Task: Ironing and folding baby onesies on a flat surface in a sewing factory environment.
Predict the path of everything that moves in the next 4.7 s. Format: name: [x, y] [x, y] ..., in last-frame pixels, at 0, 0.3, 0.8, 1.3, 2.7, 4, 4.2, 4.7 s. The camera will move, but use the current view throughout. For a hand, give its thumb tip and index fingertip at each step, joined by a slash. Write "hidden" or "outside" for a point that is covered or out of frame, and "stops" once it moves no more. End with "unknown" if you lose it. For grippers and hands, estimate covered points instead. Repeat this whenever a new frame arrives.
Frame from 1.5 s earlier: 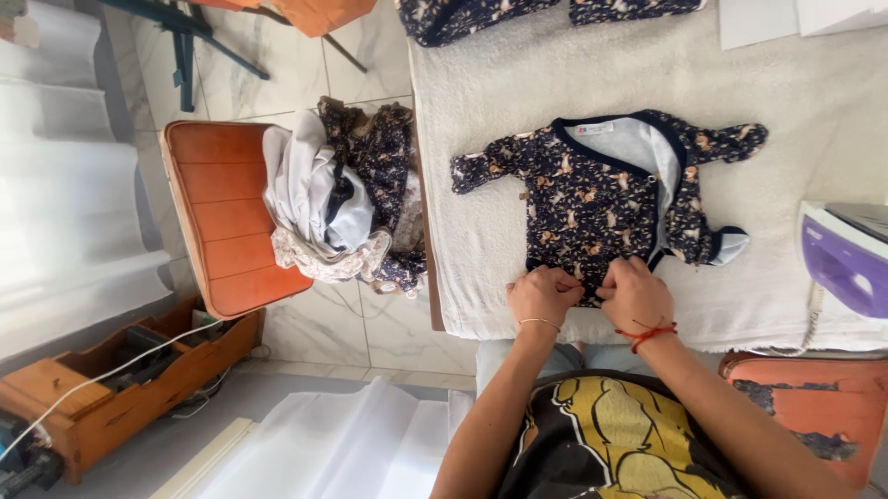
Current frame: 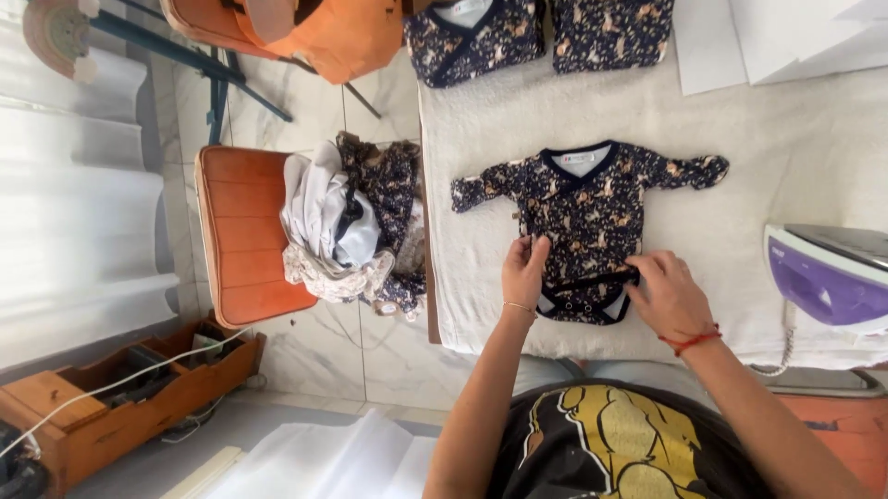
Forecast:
left hand: [539, 241]/[540, 245] [534, 262]/[527, 275] [536, 244]/[526, 246] [501, 226]/[501, 220] [505, 210]/[503, 207] [461, 185]/[452, 187] stops
right hand: [627, 285]/[627, 260] [642, 267]/[631, 259] [574, 233]/[553, 232] [525, 213]/[532, 214] [533, 208]/[537, 200] [732, 163]/[734, 168] [758, 156]/[762, 157] [736, 161]/[746, 151]

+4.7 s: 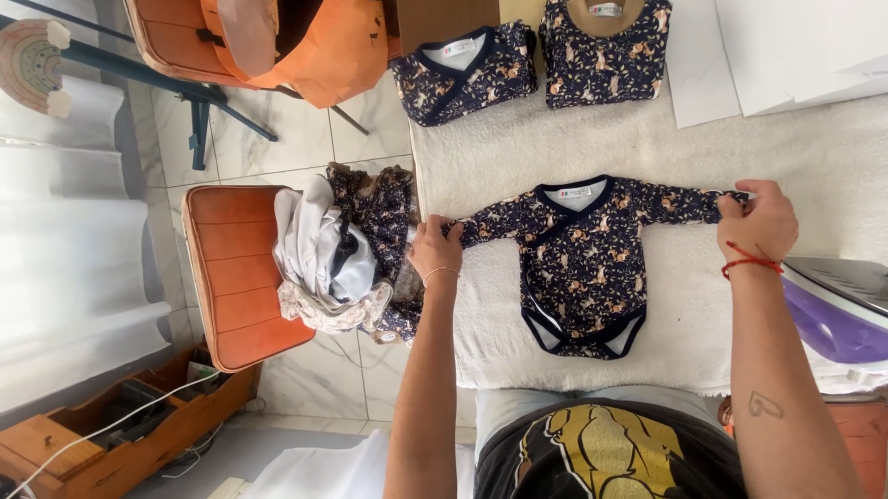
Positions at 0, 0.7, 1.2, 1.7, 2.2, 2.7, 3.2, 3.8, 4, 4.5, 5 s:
navy patterned long-sleeve wrap onesie: [583, 261] [573, 236] [547, 283] [549, 274] [543, 268] [545, 266] [541, 264] [550, 269] [542, 280] [543, 300] [541, 302]
left hand: [458, 226]/[449, 228] [413, 235]/[412, 228] [421, 354]/[434, 351] [573, 344]/[589, 322] [548, 353]/[540, 311] [546, 327]/[523, 329] [556, 344]/[546, 311] [519, 228]/[496, 217] [503, 245]/[501, 234] [476, 263]/[484, 259] [476, 271]/[481, 267]
right hand: [732, 197]/[742, 186] [746, 179]/[758, 171] [723, 332]/[705, 331] [651, 346]/[644, 338] [557, 362]/[536, 358] [591, 347]/[585, 341] [564, 354]/[553, 327] [567, 227]/[583, 209] [575, 237]/[575, 230] [580, 253]/[582, 237] [595, 254]/[576, 244]

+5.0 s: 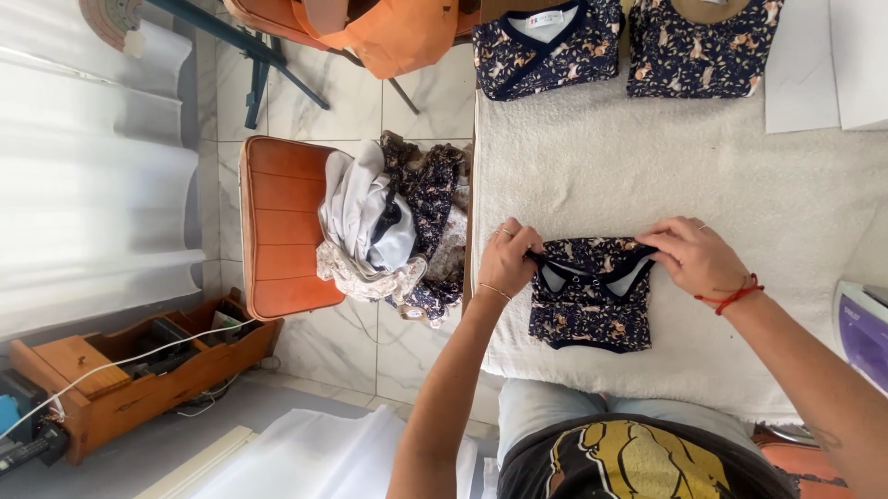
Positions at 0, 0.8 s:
left hand: [527, 251]/[534, 246] [537, 335]/[564, 298]
right hand: [655, 251]/[637, 239] [639, 308]/[627, 301]

